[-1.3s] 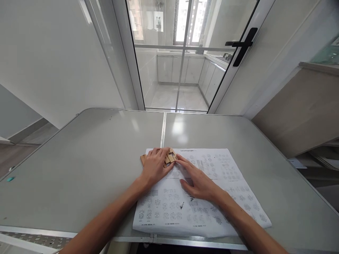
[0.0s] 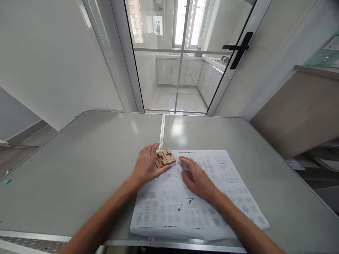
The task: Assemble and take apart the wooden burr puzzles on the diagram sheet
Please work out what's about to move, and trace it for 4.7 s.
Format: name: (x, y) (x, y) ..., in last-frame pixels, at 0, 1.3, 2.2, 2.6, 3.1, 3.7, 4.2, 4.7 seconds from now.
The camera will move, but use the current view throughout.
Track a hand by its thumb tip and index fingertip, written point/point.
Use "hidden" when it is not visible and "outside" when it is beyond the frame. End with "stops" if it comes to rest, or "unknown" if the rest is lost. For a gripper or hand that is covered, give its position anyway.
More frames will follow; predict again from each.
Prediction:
dark wooden plank with side notch: hidden (148, 170) hidden hidden (184, 175) stops
dark wooden plank with C-shaped notch: hidden (153, 166) (170, 189) (190, 184) (193, 177) stops
dark wooden plank with closed slot: (158, 162) (158, 161) (177, 185) (197, 183) (199, 176) (199, 176) (199, 175) (200, 172)
left hand: (171, 166)/(163, 145) (160, 170)/(153, 153) (176, 199)/(176, 172) (198, 196)/(195, 170) (190, 194)/(190, 160) (175, 160)/(175, 157) (179, 176)/(181, 158) (186, 190)/(189, 166)
right hand: (185, 172)/(179, 159) (186, 172)/(179, 160) (186, 169)/(179, 159) (191, 161)/(185, 156) (200, 163)/(196, 160) (198, 161)/(195, 163) (195, 181)/(191, 163) (198, 184)/(195, 163)

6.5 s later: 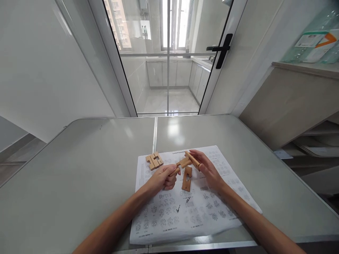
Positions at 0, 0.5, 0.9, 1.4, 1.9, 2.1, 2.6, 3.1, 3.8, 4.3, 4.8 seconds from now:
dark wooden plank with side notch: (183, 163) (183, 165) (183, 165) (185, 167) (185, 168) (186, 169) (186, 170) (187, 172) (186, 171) (189, 173) (190, 173)
dark wooden plank with closed slot: (193, 160) (192, 161) (192, 162) (192, 163) (194, 164) (194, 165) (194, 166) (194, 167) (193, 167) (186, 175) (186, 175)
left hand: (177, 164)/(178, 175) (178, 165)/(179, 176) (179, 166)/(178, 177) (179, 167)/(178, 178) (180, 167)/(178, 179) (182, 169)/(175, 180) (181, 169)/(177, 181) (182, 170)/(179, 182) (182, 170)/(177, 181) (184, 172)/(177, 183) (185, 172)/(179, 183)
right hand: (200, 164)/(189, 152) (199, 165)/(188, 153) (197, 169)/(187, 153) (196, 172)/(188, 155) (196, 176)/(189, 154) (197, 178)/(189, 155) (197, 178)/(188, 156) (198, 181)/(188, 156) (196, 183)/(188, 156) (189, 194)/(181, 162) (188, 193)/(181, 161)

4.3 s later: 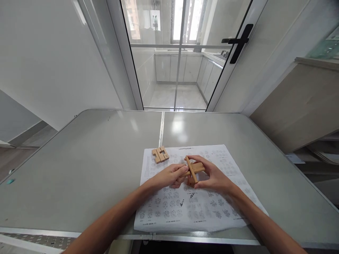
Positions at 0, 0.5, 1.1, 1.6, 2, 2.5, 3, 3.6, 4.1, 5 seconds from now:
dark wooden plank with side notch: (195, 168) (196, 168) (195, 169) (195, 169) (195, 168) (182, 156) stops
dark wooden plank with C-shaped notch: (191, 180) (191, 180) (191, 180) (191, 180) (191, 180) (191, 180) (190, 175) (191, 168) (192, 166) (199, 160)
dark wooden plank with closed slot: (192, 170) (192, 170) (193, 170) (192, 171) (192, 171) (184, 155) stops
left hand: (191, 167)/(182, 177) (192, 167)/(184, 177) (192, 169)/(185, 178) (192, 169)/(187, 178) (191, 168)/(186, 179) (181, 154)/(185, 161) stops
right hand: (194, 188)/(188, 157) (193, 187)/(187, 156) (195, 188)/(188, 157) (193, 188)/(187, 158) (193, 188)/(187, 157) (194, 179)/(192, 153) (193, 188)/(188, 165) (198, 180)/(187, 156) (193, 175)/(189, 161) (197, 163)/(197, 159)

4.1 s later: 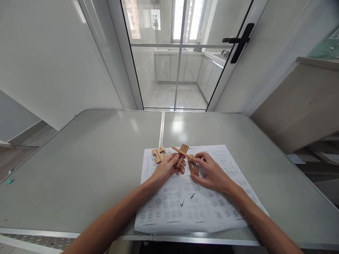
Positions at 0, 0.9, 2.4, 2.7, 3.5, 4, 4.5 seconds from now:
dark wooden plank with C-shaped notch: (193, 167) (200, 160) (197, 154) stops
right hand: (194, 175)/(189, 161) (197, 163)/(198, 160) (201, 158)/(196, 155) (201, 160)/(195, 157) (201, 159)/(196, 158) (200, 160)/(196, 161) (200, 160)/(197, 161)

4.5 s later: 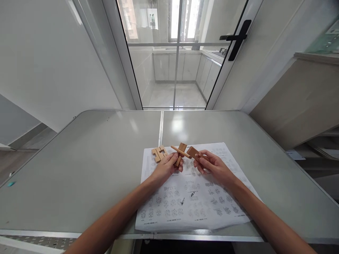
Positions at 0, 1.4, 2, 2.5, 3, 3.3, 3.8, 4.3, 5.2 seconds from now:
dark wooden plank with side notch: (180, 154) (182, 156) (185, 162) (190, 161) (191, 165) (192, 164) (193, 160) (212, 138) (222, 140)
dark wooden plank with C-shaped notch: (195, 155) (191, 160) (189, 162) (191, 159) (188, 164) (189, 162) (190, 156) (213, 137) (223, 140)
dark wooden plank with closed slot: (181, 152) (181, 154) (184, 159) (188, 159) (189, 164) (191, 164) (192, 159) (213, 139) (222, 139)
left hand: (180, 153)/(184, 159) (181, 155)/(184, 163) (186, 161)/(189, 169) (189, 170)/(194, 176) (189, 174)/(197, 183) (188, 172)/(193, 182) (184, 165)/(188, 177) (187, 171)/(189, 178) (162, 146)/(163, 151)
right hand: (199, 158)/(196, 159) (198, 162)/(190, 159) (196, 163)/(189, 161) (197, 160)/(193, 165) (197, 164)/(193, 171) (197, 165)/(194, 172) (198, 164)/(192, 168) (212, 146)/(213, 147) (221, 144)/(227, 145)

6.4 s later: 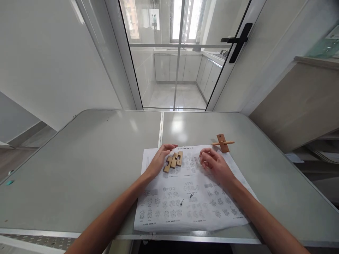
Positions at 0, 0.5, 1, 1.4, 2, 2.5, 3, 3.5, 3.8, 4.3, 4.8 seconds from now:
pale wooden block with wide notch: (168, 164) (168, 164) (168, 160) (167, 155) (167, 150) (183, 156) (182, 151) (180, 157) (182, 159) stops
pale wooden block with small notch: (180, 159) (180, 158) (180, 159) (183, 157) (184, 157) (197, 160) (194, 151) (185, 157) (182, 161) (183, 162) (185, 157)
left hand: (170, 150)/(175, 149) (174, 179)/(174, 154) (170, 168)/(174, 156) (170, 158)/(168, 153) (168, 145)/(171, 146) (179, 153)/(184, 156) (179, 151)/(183, 155) (180, 154)/(182, 160) (180, 153)/(185, 157) (183, 156)/(187, 160) (186, 161)/(185, 163)
right hand: (202, 154)/(200, 155) (189, 172)/(185, 157) (180, 166)/(179, 152) (182, 165)/(182, 151) (181, 165)/(181, 149) (203, 163)/(184, 152) (194, 156)/(188, 144) (185, 165)/(185, 148) (183, 166)/(182, 151) stops

